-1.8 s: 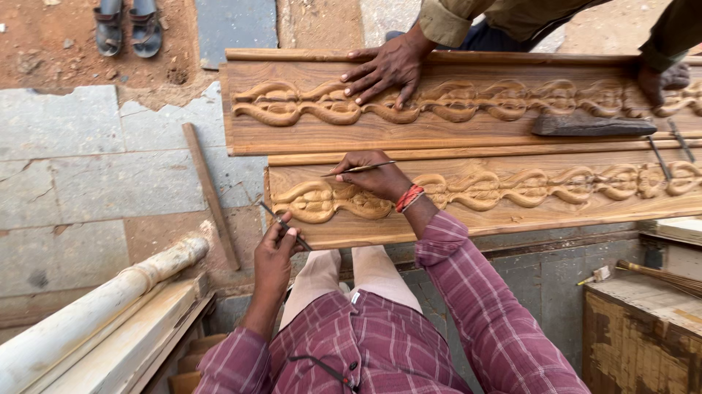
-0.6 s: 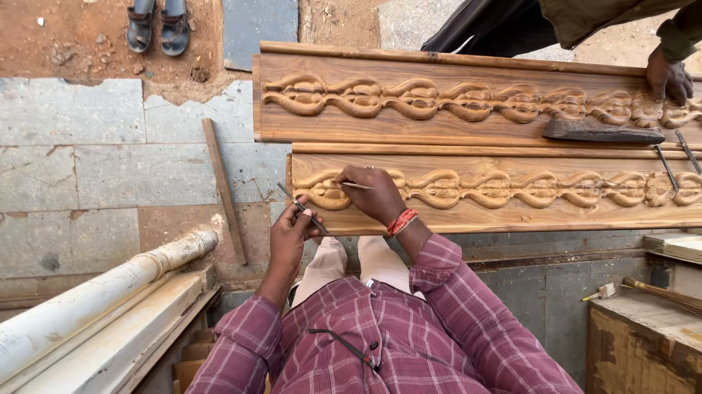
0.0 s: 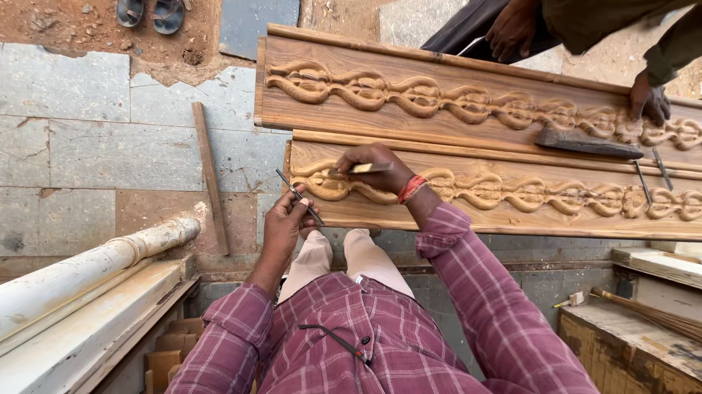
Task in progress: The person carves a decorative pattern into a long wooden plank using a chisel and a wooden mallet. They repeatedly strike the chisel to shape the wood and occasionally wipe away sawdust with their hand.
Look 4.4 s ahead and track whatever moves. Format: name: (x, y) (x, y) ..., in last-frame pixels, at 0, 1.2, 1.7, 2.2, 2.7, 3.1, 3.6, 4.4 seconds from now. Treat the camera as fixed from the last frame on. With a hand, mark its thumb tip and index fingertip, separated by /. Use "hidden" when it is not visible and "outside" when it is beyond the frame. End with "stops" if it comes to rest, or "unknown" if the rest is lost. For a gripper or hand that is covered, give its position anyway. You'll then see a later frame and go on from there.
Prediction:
thin dark metal chisel: (299, 197) (299, 200) (301, 197) (300, 197) (303, 194) (308, 186) (356, 170) (371, 170)
flat chisel with tape-wrapped middle: (363, 169) (356, 178) (359, 177) (362, 176) (387, 138) (474, 163) (461, 184) (461, 184)
left hand: (305, 203)/(303, 188) (305, 204)/(303, 190) (308, 202)/(306, 187) (307, 201)/(305, 186) (307, 197)/(306, 182) (307, 190)/(308, 178) (351, 180)/(350, 165) (359, 172)/(347, 163)
right hand: (345, 181)/(344, 174) (343, 179)/(344, 180) (348, 178)/(347, 174) (344, 172)/(343, 170) (373, 174)/(376, 167) (476, 185)/(476, 179) (587, 202)/(575, 213) (609, 155)/(616, 154)

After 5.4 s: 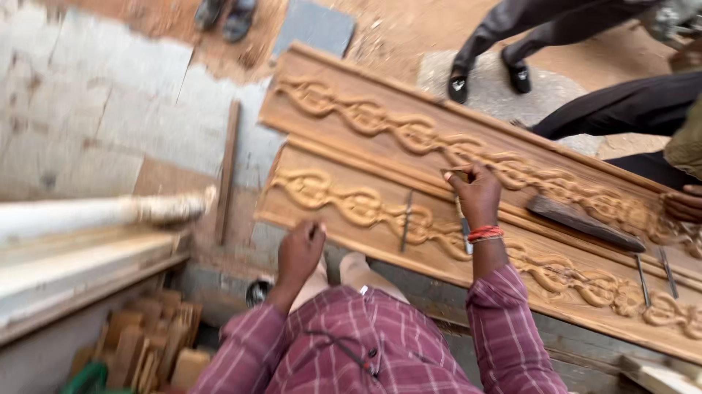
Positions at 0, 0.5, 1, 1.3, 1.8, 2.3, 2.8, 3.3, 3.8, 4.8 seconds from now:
small tan piece of sandpaper: (455, 171) (308, 180) (299, 178) (302, 181) (306, 185) (273, 179) (285, 177) (285, 186) (285, 196) hidden
left hand: (323, 227)/(320, 225) (286, 201)/(265, 184) (274, 201)/(258, 183) (265, 201)/(241, 189) (267, 206)/(245, 191) (265, 207)/(244, 191) (266, 205)/(256, 189) (274, 209)/(260, 186) (274, 212)/(260, 189) (268, 208)/(268, 191)
right hand: (447, 174)/(454, 167) (323, 186)/(318, 179) (311, 185)/(298, 173) (307, 190)/(291, 177) (310, 192)/(295, 174) (299, 193)/(284, 175) (295, 188)/(288, 174) (290, 193)/(287, 189) (284, 190)/(282, 187) (302, 216)/(291, 198)

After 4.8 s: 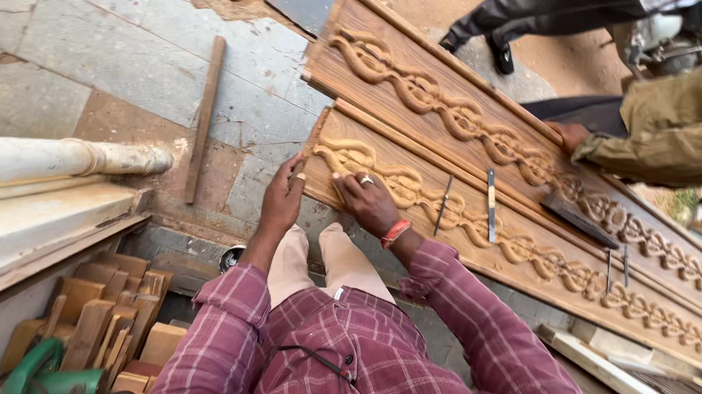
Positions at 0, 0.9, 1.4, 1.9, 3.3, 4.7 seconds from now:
left hand: (301, 172)/(299, 152) (305, 171)/(303, 150) (307, 170)/(300, 148) (305, 171)/(297, 148) (309, 172)/(298, 151) (315, 171)/(307, 147)
right hand: (341, 185)/(331, 164) (396, 191)/(394, 180) (367, 170)/(363, 164) (367, 135)/(364, 128) (347, 144)/(345, 142) (353, 163)/(357, 163)

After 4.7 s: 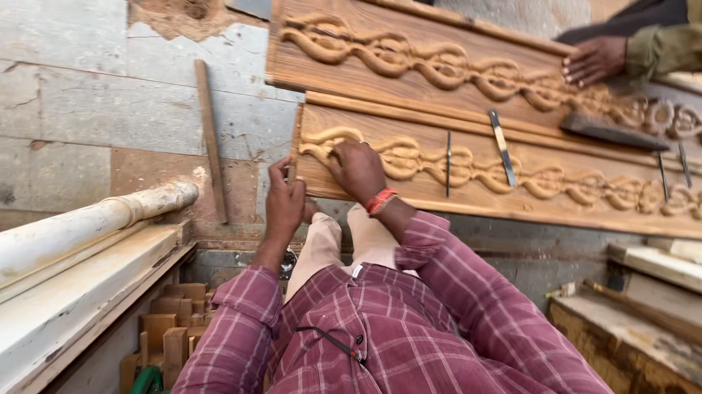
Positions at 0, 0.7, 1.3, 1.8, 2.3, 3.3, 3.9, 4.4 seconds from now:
small tan piece of sandpaper: hidden hidden (351, 174) (303, 128) (308, 102) hidden (307, 88) hidden
left hand: (299, 180)/(284, 160) (298, 177)/(283, 156) (321, 175)/(328, 166) (302, 139)/(293, 115) (303, 110)/(303, 98) (316, 87)/(309, 86) (308, 89)/(298, 87) (330, 84)/(334, 76)
right hand: (331, 161)/(336, 160) (314, 146)/(325, 144) (350, 185)/(348, 180) (365, 172)/(358, 153) (371, 147)/(380, 132) (373, 137)/(381, 125) stops

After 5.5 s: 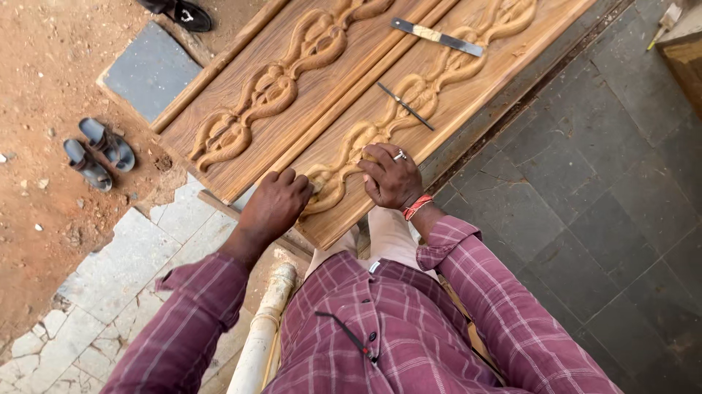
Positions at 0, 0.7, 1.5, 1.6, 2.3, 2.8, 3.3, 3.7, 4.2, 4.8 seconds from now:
small tan piece of sandpaper: (313, 188) (332, 210) hidden hidden hidden hidden hidden hidden hidden hidden
left hand: (300, 197)/(302, 188) (337, 209)/(326, 208) (346, 199)/(335, 206) (353, 196)/(341, 198) (350, 195)/(339, 202) (348, 188)/(338, 192) (343, 194)/(337, 199) (346, 196)/(338, 202) (341, 191)/(334, 188) (334, 200)/(330, 196)
right hand: (368, 176)/(362, 162) (375, 169)/(369, 156) (375, 166)/(370, 153) (373, 170)/(368, 155) (367, 169)/(361, 157) (363, 174)/(358, 160) (361, 171)/(356, 158) (364, 172)/(359, 160) (359, 178)/(353, 164) (371, 161)/(367, 149)

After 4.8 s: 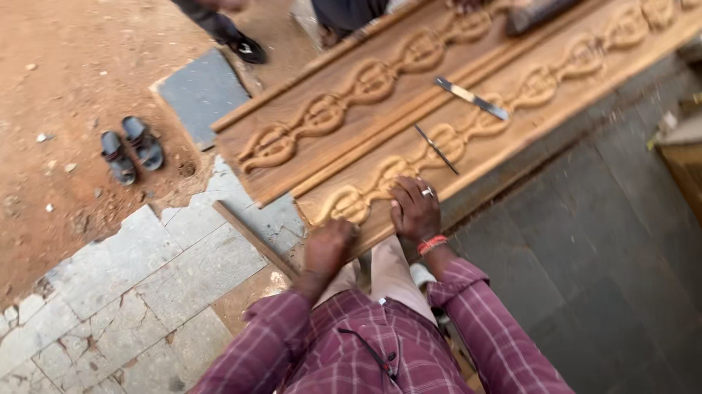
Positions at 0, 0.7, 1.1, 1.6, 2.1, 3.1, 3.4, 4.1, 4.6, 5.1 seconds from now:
small tan piece of sandpaper: hidden (353, 220) (362, 215) (361, 223) (371, 206) (340, 209) (317, 230) hidden hidden hidden
left hand: (351, 233)/(348, 229) (358, 228)/(348, 221) (367, 222)/(355, 215) (369, 215)/(361, 206) (374, 212)/(361, 210) (346, 214)/(337, 208) (325, 227)/(315, 232) (341, 272)/(327, 261) (351, 288)/(343, 282) (345, 287)/(339, 280)
right hand: (393, 203)/(392, 192) (400, 200)/(397, 187) (401, 199)/(398, 187) (404, 198)/(401, 187) (402, 199)/(400, 187) (408, 194)/(405, 182) (396, 197)/(395, 186) (357, 246)/(354, 236) (348, 251)/(355, 241) (336, 245)/(343, 238)

